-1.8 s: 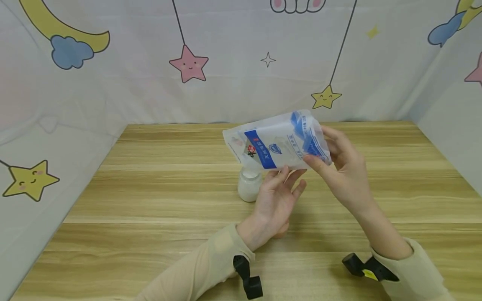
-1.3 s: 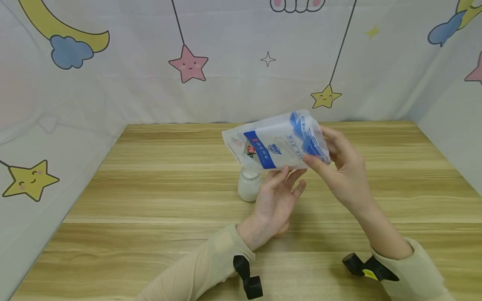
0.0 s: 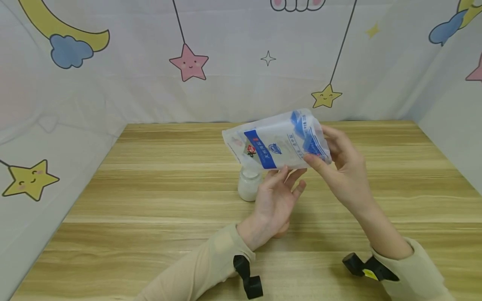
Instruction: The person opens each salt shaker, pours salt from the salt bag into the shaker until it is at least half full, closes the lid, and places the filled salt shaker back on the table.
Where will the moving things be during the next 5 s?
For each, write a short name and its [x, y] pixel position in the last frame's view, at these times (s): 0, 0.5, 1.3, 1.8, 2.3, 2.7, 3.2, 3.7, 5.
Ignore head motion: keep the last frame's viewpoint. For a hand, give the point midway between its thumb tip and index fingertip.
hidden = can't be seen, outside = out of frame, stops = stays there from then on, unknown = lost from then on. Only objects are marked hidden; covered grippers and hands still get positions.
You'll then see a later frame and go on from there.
white and blue salt bag: [277, 141] [277, 142] [279, 144] [280, 146] [282, 147] [283, 148] [286, 149] [288, 147] [291, 147]
right hand: [304, 143] [306, 143] [309, 143] [310, 145] [311, 142] [312, 143] [314, 141] [316, 143] [319, 146]

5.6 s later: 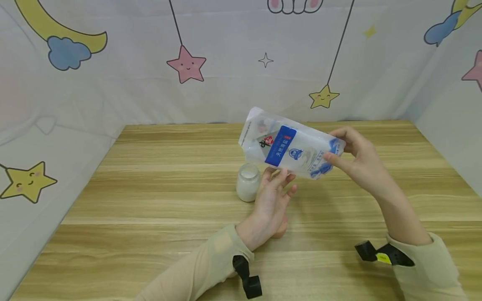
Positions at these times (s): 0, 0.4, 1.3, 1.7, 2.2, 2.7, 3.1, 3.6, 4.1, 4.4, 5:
white and blue salt bag: [291, 146] [293, 145] [295, 145] [296, 145] [297, 146] [297, 147] [298, 148] [305, 169] [306, 169] [308, 168] [310, 165]

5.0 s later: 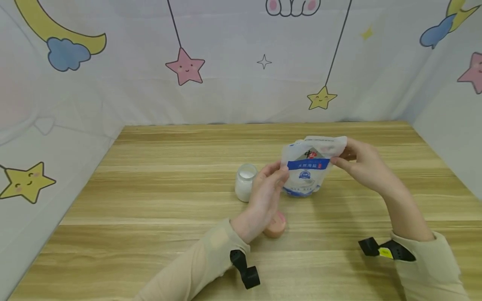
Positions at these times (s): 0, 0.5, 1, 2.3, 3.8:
left hand: [281, 164] [286, 160] [287, 159] [284, 156] [275, 143]
right hand: [324, 154] [329, 149] [331, 147] [334, 142] [347, 131]

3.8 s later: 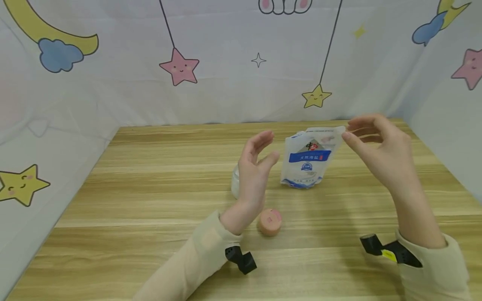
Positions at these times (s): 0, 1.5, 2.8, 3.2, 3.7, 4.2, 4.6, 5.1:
left hand: [270, 142] [257, 158] [246, 168] [246, 170] [247, 175] [247, 179] stops
right hand: [340, 129] [286, 183] [264, 216] [261, 223] stops

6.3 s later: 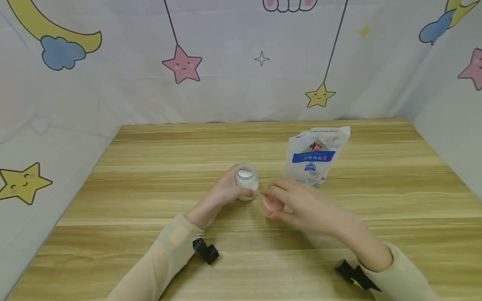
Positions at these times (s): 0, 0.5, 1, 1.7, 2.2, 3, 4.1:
pink salt shaker lid: [271, 204] [268, 194] [265, 184] [253, 172] [248, 170] stops
right hand: [262, 204] [259, 193] [256, 185] [246, 170] [239, 166] [236, 165] [233, 166]

